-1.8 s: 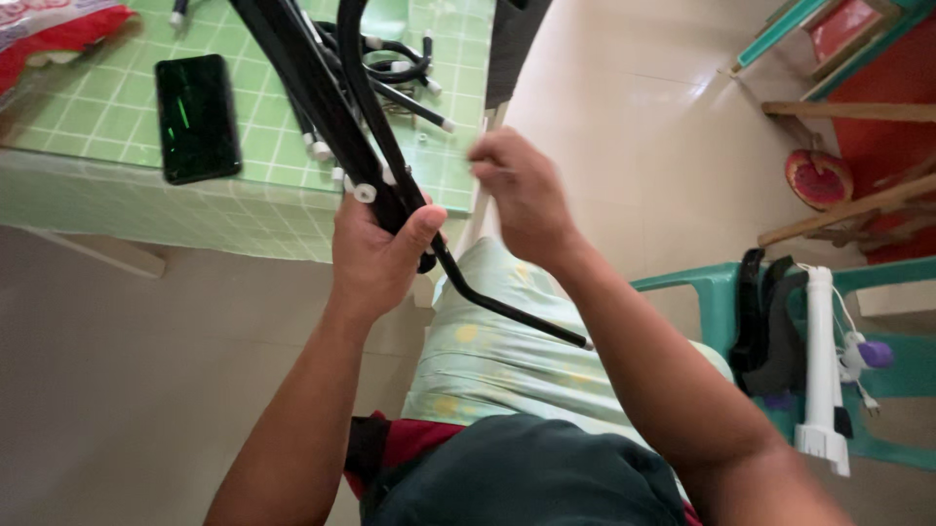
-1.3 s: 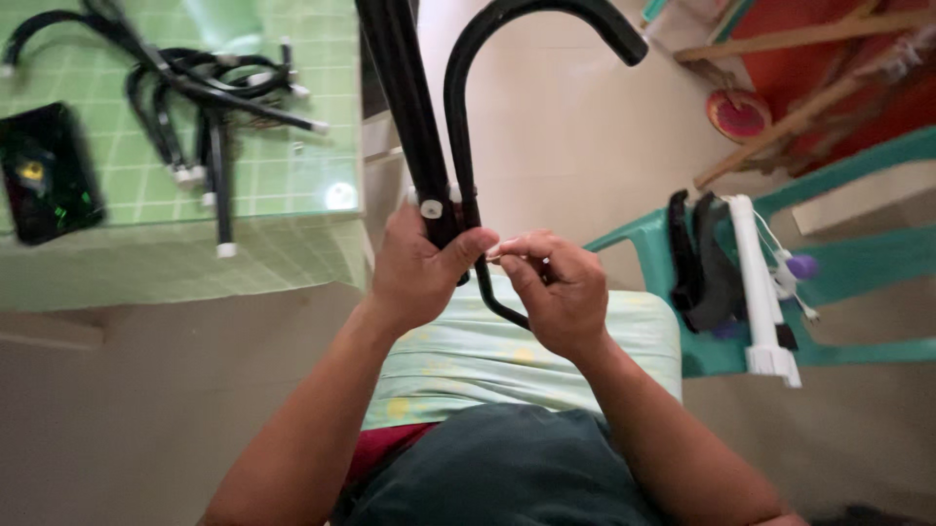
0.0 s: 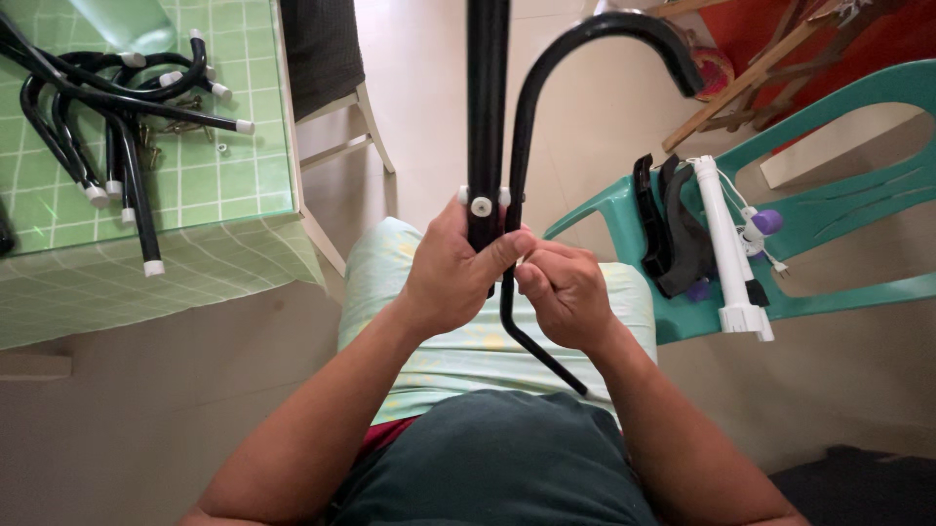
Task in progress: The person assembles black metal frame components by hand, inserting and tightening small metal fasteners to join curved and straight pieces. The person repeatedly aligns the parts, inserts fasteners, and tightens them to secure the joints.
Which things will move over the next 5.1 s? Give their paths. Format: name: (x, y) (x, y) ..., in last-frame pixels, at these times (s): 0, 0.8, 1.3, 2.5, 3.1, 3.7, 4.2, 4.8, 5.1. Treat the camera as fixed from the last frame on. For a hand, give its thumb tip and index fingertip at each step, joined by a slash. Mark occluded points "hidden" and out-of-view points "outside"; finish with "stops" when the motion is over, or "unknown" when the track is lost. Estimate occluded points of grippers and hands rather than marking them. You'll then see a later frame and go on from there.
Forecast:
straight black metal pole: (486, 131) (503, 135) (495, 131) (524, 120) (526, 119) (523, 114) (534, 123) (510, 113) (547, 127)
curved black double hook: (519, 168) (533, 172) (525, 160) (549, 153) (549, 151) (547, 147) (555, 164) (535, 150) (563, 175)
silver L-shaped hex key: hidden hidden hidden (574, 249) (563, 259) (543, 249) (558, 247) (546, 257) (557, 252)
small metal screw: (518, 263) (529, 275) (520, 265) (546, 248) (542, 253) (533, 247) (531, 245) (528, 241) (539, 266)
left hand: (528, 236)/(510, 223) (542, 233)/(519, 222) (533, 215)/(509, 208) (558, 192)/(537, 197) (558, 195)/(537, 200) (552, 190)/(529, 188) (558, 208)/(535, 207) (539, 186)/(519, 188) (558, 218)/(539, 216)
right hand: (518, 270)/(531, 283) (533, 284)/(537, 268) (550, 270)/(536, 267) (566, 249)/(573, 241) (561, 255)/(564, 249) (559, 250)/(537, 248) (570, 232)/(579, 243) (546, 294)/(547, 290) (562, 214)/(564, 217)

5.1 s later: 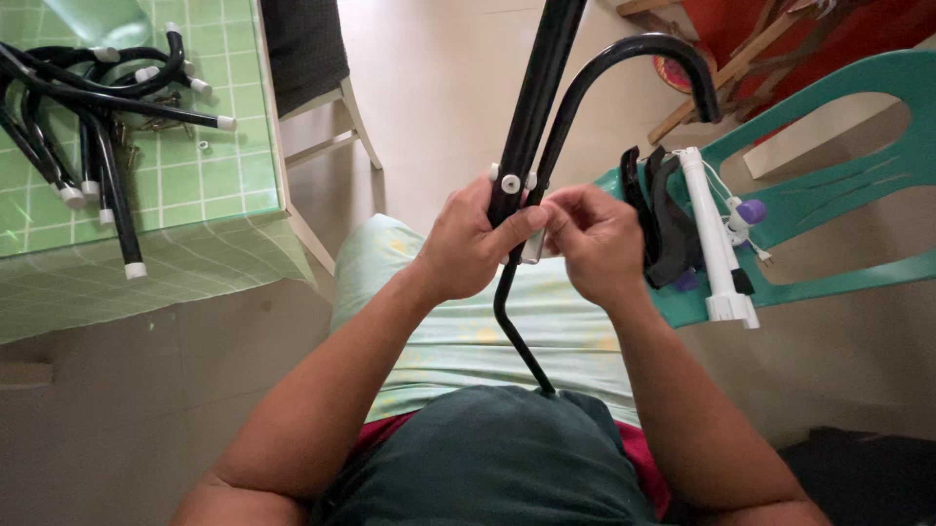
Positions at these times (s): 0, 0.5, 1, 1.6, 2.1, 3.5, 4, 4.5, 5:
straight black metal pole: (528, 120) (499, 117) (507, 124) (426, 103) (148, 95) outside (6, 71) (361, 67) (364, 77)
curved black double hook: (546, 168) (523, 152) (524, 176) (449, 166) (218, 150) outside (121, 152) (344, 122) (349, 135)
curved black double hook with white caps: (102, 98) (102, 98) (102, 98) (102, 98) (102, 98) outside (337, 105) (441, 138) (422, 139)
silver L-shaped hex key: (541, 245) (529, 261) (522, 251) (466, 244) (357, 249) hidden hidden hidden hidden
left hand: (540, 211)/(522, 209) (525, 191)/(507, 191) (523, 222)/(499, 215) (455, 217)/(438, 210) (242, 218)/(239, 214) outside (231, 242)/(171, 175) (437, 196)/(393, 147) (457, 197)/(402, 147)
right hand: (545, 207)/(548, 211) (517, 287)/(536, 275) (530, 211)/(520, 239) (468, 209)/(465, 236) (335, 202)/(356, 235) (103, 69)/(111, 53) (391, 244)/(382, 217) (484, 303)/(473, 272) (496, 295)/(480, 264)

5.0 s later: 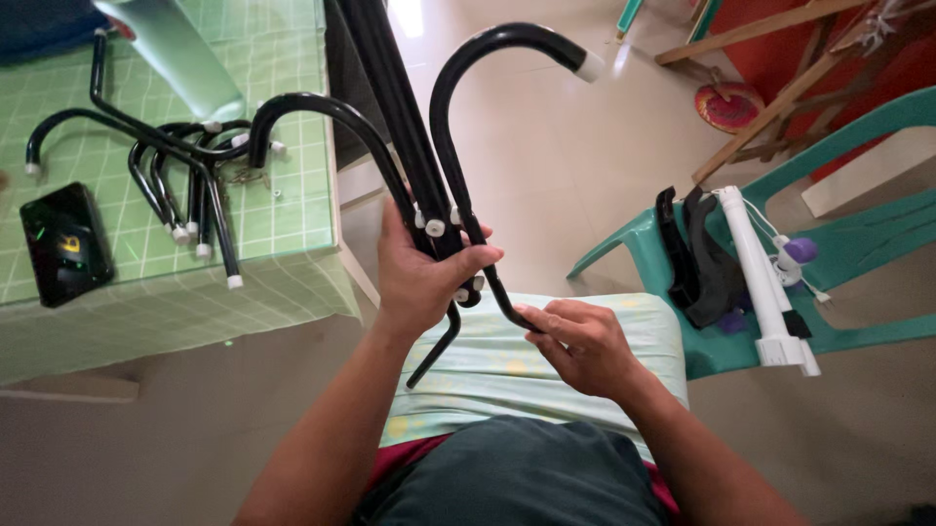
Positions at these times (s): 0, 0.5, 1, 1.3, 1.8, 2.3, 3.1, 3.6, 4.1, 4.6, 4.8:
straight black metal pole: (412, 149) (343, 169) (46, 243) (36, 258) (98, 234) (273, 173) (435, 163) (478, 166) (493, 174) (496, 178) (484, 178)
curved black double hook: (399, 197) (333, 215) (61, 286) (47, 298) (100, 275) (262, 228) (407, 206) (451, 208) (465, 219) (467, 223) (457, 223)
curved black double hook with white caps: (459, 190) (410, 198) (183, 232) (191, 240) (240, 221) (367, 197) (480, 204) (512, 207) (524, 217) stops
small metal screw: hidden hidden hidden hidden hidden (346, 228) (487, 228) (522, 229) (533, 241) (533, 243) (524, 245)
left hand: (493, 248)/(444, 205) (430, 251)/(377, 217) (204, 277)/(136, 270) (183, 290)/(113, 276) (221, 279)/(159, 255) (366, 263)/(310, 221) (490, 269)/(445, 215) (526, 263)/(485, 214) (527, 266)/(500, 223) (524, 267)/(498, 228) (513, 269)/(489, 224)
right hand: (530, 334)/(514, 305) (494, 354)/(475, 316) (273, 200)/(280, 183) (239, 191)/(243, 177) (232, 190)/(240, 174) (352, 229)/(353, 217) (492, 230)/(502, 224) (525, 228)/(536, 228) (528, 236)/(540, 234) (547, 236)/(535, 243) (528, 252)/(536, 234)

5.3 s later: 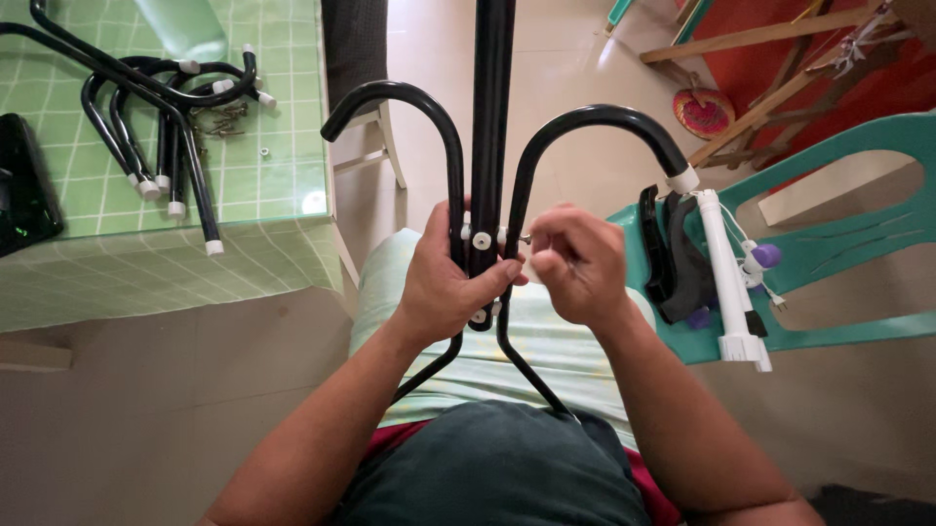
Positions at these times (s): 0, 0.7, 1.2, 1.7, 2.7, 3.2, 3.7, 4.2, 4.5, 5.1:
straight black metal pole: (488, 161) (425, 153) (220, 166) outside (96, 164) (289, 136) (419, 141) (458, 148) (464, 149) (485, 153)
curved black double hook: (456, 207) (396, 204) (214, 219) outside (69, 198) (255, 168) (386, 168) (432, 185) (439, 193) (460, 204)
curved black double hook with white caps: (518, 212) (462, 199) (291, 199) (77, 194) (162, 159) (347, 149) (468, 159) (499, 182) (505, 197) (523, 206)
small metal screw: (525, 238) (470, 229) (318, 227) (283, 211) (193, 169) (368, 162) (483, 173) (514, 200) (519, 218) (534, 227)
small metal screw: hidden hidden hidden hidden (315, 242) (410, 239) (498, 255) (517, 273) (527, 283) (531, 293)
left hand: (513, 261)/(488, 215) (466, 259)/(433, 203) (326, 261)/(266, 218) (139, 231)/(63, 213) (208, 210)/(138, 172) (372, 199)/(306, 147) (480, 212)/(429, 156) (512, 227)/(471, 180) (512, 243)/(478, 195) (525, 255)/(491, 209)
right hand: (527, 241)/(538, 236) (471, 242)/(483, 219) (328, 186)/(348, 194) (219, 156)/(216, 155) (332, 234)/(334, 227) (420, 247)/(425, 237) (506, 252)/(511, 251) (528, 271)/(534, 273) (533, 286)/(540, 280) (529, 302)/(542, 291)

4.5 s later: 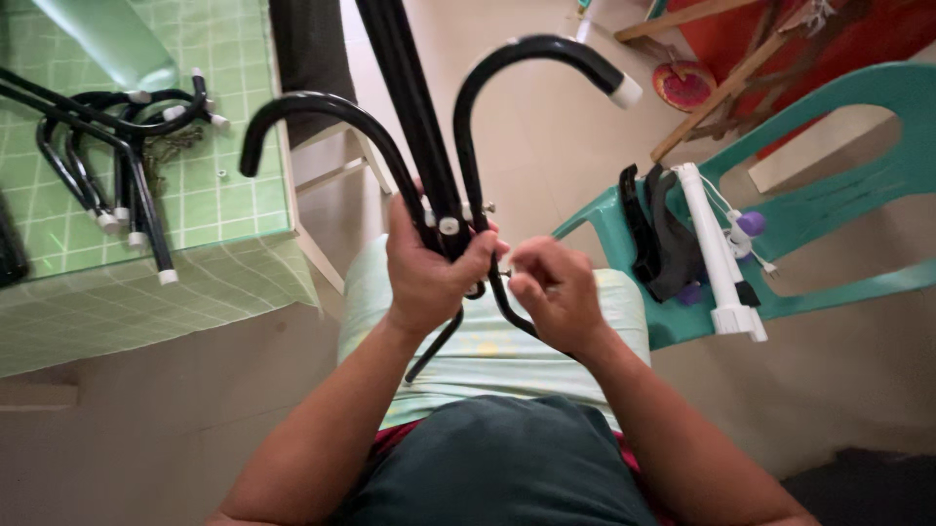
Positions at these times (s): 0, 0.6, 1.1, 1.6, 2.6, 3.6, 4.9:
straight black metal pole: (427, 146) (450, 148) (486, 154) (486, 152) (506, 159) (520, 160) (491, 153)
curved black double hook: (408, 193) (431, 202) (459, 215) (461, 211) (476, 210) (487, 219) (465, 201)
curved black double hook with white caps: (474, 190) (493, 197) (522, 211) (521, 204) (537, 208) (547, 218) (524, 196)
silver L-shaped hex key: hidden hidden hidden hidden (576, 228) (577, 236) (553, 241)
small metal screw: (490, 209) (506, 217) (531, 233) (532, 230) (545, 236) (554, 246) (533, 219)
small metal screw: (506, 273) (512, 282) (528, 295) (532, 293) (539, 297) (545, 309) (535, 285)
left hand: (486, 235)/(446, 191) (501, 246)/(463, 203) (525, 257)/(492, 214) (528, 255)/(493, 215) (540, 258)/(507, 216) (550, 272)/(517, 226) (531, 245)/(498, 205)
right hand: (512, 275)/(519, 269) (510, 291)/(523, 279) (528, 300)/(534, 296) (555, 293)/(547, 289) (570, 228)/(578, 213) (588, 214)/(568, 206) (544, 283)/(558, 272)

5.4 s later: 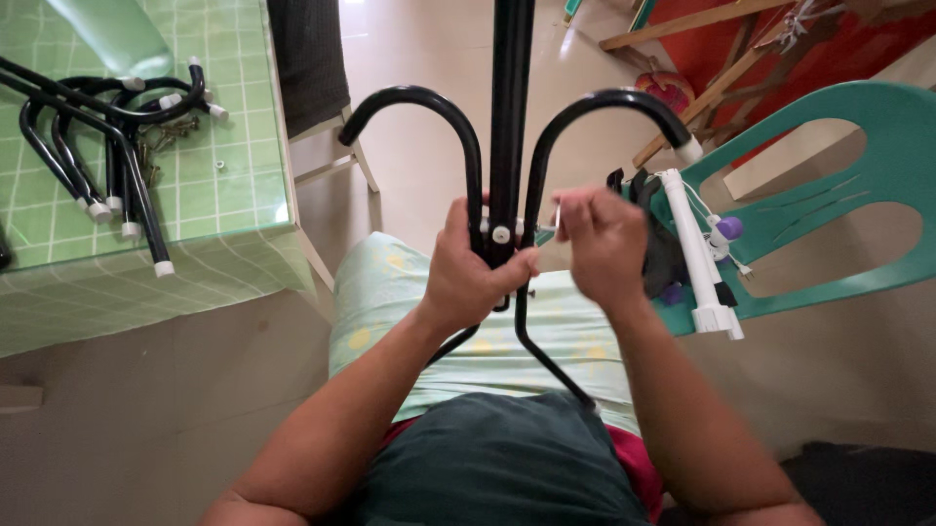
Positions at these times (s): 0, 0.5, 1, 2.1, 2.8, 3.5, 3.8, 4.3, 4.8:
straight black metal pole: (506, 153) (524, 154) (471, 144) (515, 151) (481, 153) (472, 155) (472, 155) (471, 155) (432, 146)
curved black double hook: (474, 205) (488, 207) (446, 179) (485, 187) (455, 175) (447, 172) (447, 172) (446, 176) (409, 159)
curved black double hook with white caps: (534, 202) (545, 212) (503, 176) (537, 192) (508, 176) (499, 172) (499, 171) (499, 176) (461, 156)
silver L-shaped hex key: (557, 221) (570, 222) (528, 220) (559, 193) (554, 261) (524, 274) (530, 268) (530, 246) (505, 262)
small metal screw: (538, 229) (550, 238) (512, 198) (541, 216) hidden hidden hidden hidden hidden
small metal screw: (531, 294) (536, 301) (515, 267) (534, 285) (517, 268) (511, 266) (511, 266) (510, 268) (486, 245)
left hand: (531, 252)/(503, 211) (542, 264)/(510, 214) (507, 222)/(478, 183) (536, 239)/(510, 197) (513, 222)/(482, 187) (504, 217)/(473, 184) (505, 217)/(474, 182) (504, 220)/(474, 185) (473, 198)/(439, 168)
right hand: (559, 194)/(553, 209) (569, 200)/(586, 198) (522, 279)/(534, 262) (555, 196)/(564, 192) (546, 268)/(557, 260) (528, 274)/(525, 273) (525, 267)/(527, 263) (531, 245)/(529, 219) (510, 268)/(506, 261)

